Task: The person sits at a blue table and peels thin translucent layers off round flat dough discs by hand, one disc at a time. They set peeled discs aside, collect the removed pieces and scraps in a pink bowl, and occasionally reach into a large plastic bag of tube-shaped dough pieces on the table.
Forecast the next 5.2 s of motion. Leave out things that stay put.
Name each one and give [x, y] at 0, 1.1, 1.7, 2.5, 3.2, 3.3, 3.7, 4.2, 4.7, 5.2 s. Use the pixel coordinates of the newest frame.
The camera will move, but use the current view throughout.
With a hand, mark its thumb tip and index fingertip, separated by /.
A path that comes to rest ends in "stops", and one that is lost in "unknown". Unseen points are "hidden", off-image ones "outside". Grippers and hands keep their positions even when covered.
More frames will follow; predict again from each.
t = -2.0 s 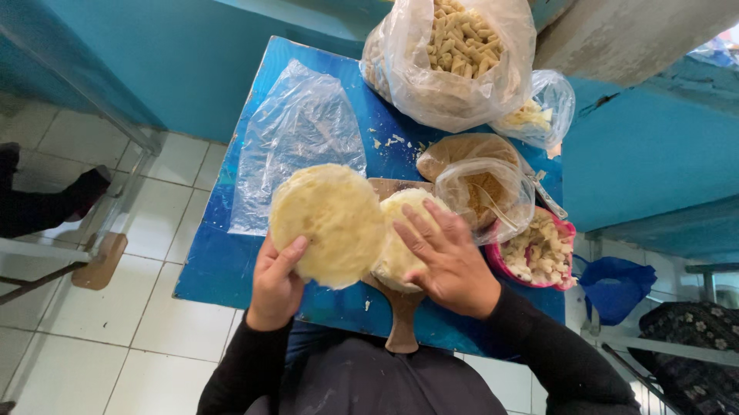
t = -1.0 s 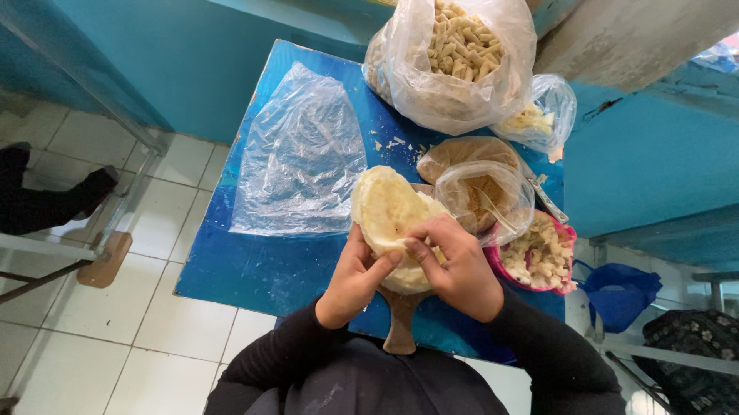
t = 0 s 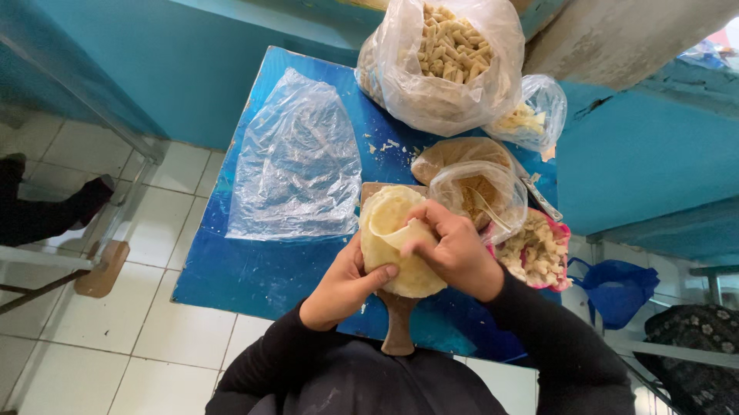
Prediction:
stack of round dough sheets: [398, 244] [307, 243] [323, 212] [354, 215] [391, 222] [396, 220] [398, 227] [396, 237] [378, 255] [339, 248]
thin translucent dough sheet: [400, 225] [463, 160] [412, 236] [421, 228] hidden hidden hidden hidden hidden hidden
thin translucent dough sheet: hidden hidden hidden hidden [397, 221] [402, 220] [403, 222] [408, 223] [417, 236] [442, 215]
left hand: [395, 270]/[394, 222] [284, 278]/[286, 236] [315, 249]/[303, 213] [337, 246]/[334, 211] [373, 255]/[381, 219] [382, 258]/[382, 219] [388, 257]/[391, 224] [384, 257]/[384, 218] [345, 259]/[361, 225] [294, 257]/[315, 217]
right hand: [407, 238]/[411, 225] [434, 191]/[438, 189] [395, 270]/[393, 253] [398, 281]/[405, 261] [412, 245]/[415, 239] [408, 241]/[411, 236] [393, 268]/[400, 228] [434, 221]/[426, 221] [454, 212]/[427, 212] [504, 182]/[480, 184]

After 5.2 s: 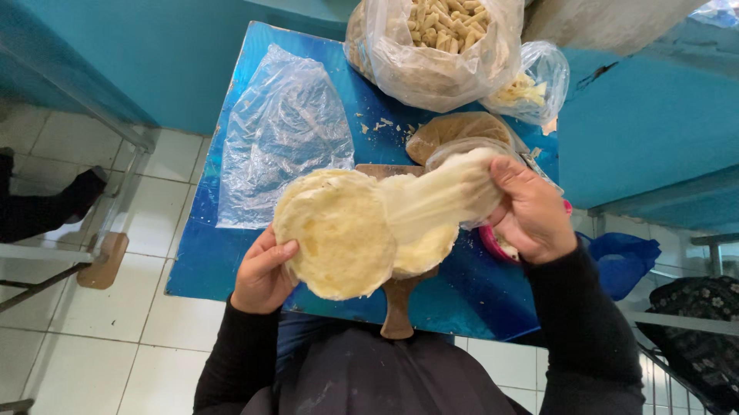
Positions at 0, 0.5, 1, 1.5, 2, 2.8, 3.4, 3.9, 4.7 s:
stack of round dough sheets: [335, 233] [326, 138] [376, 157] [384, 166] [384, 171] [383, 173] [387, 172] [381, 171] [385, 186]
thin translucent dough sheet: [439, 196] [406, 219] [403, 218] [392, 228] stops
left hand: [290, 244]/[309, 202] [296, 162]/[299, 120] [353, 167]/[360, 138] [356, 191]/[376, 152] [375, 212]/[380, 166] [369, 217]/[378, 174] [367, 204]/[371, 168] [364, 203]/[372, 172] [374, 221]/[370, 172]
right hand: [504, 158]/[478, 161] [418, 241]/[399, 225] [390, 269]/[378, 244] [389, 218]/[394, 195] [390, 213]/[389, 203] [404, 199]/[405, 192] [371, 220]/[384, 178] [409, 175]/[405, 166] [404, 192]/[403, 188]

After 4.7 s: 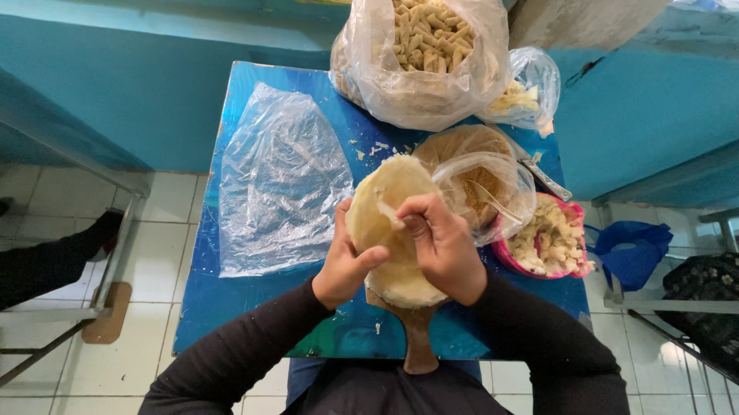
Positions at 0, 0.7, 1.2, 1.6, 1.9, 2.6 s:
stack of round dough sheets: [389, 210] [386, 214] [367, 190] [337, 166] [327, 165] [361, 179]
thin translucent dough sheet: [403, 198] [413, 201] [427, 188] [496, 173] [415, 236] [416, 247]
left hand: [382, 247]/[371, 197] [369, 228]/[375, 201] [344, 200]/[351, 175] [305, 174]/[319, 152] [299, 169]/[317, 152] [325, 180]/[360, 165]
right hand: [410, 215]/[408, 211] [424, 205]/[420, 190] [462, 166]/[440, 162] [527, 157]/[510, 158] [433, 276]/[402, 244] [405, 299]/[402, 262]

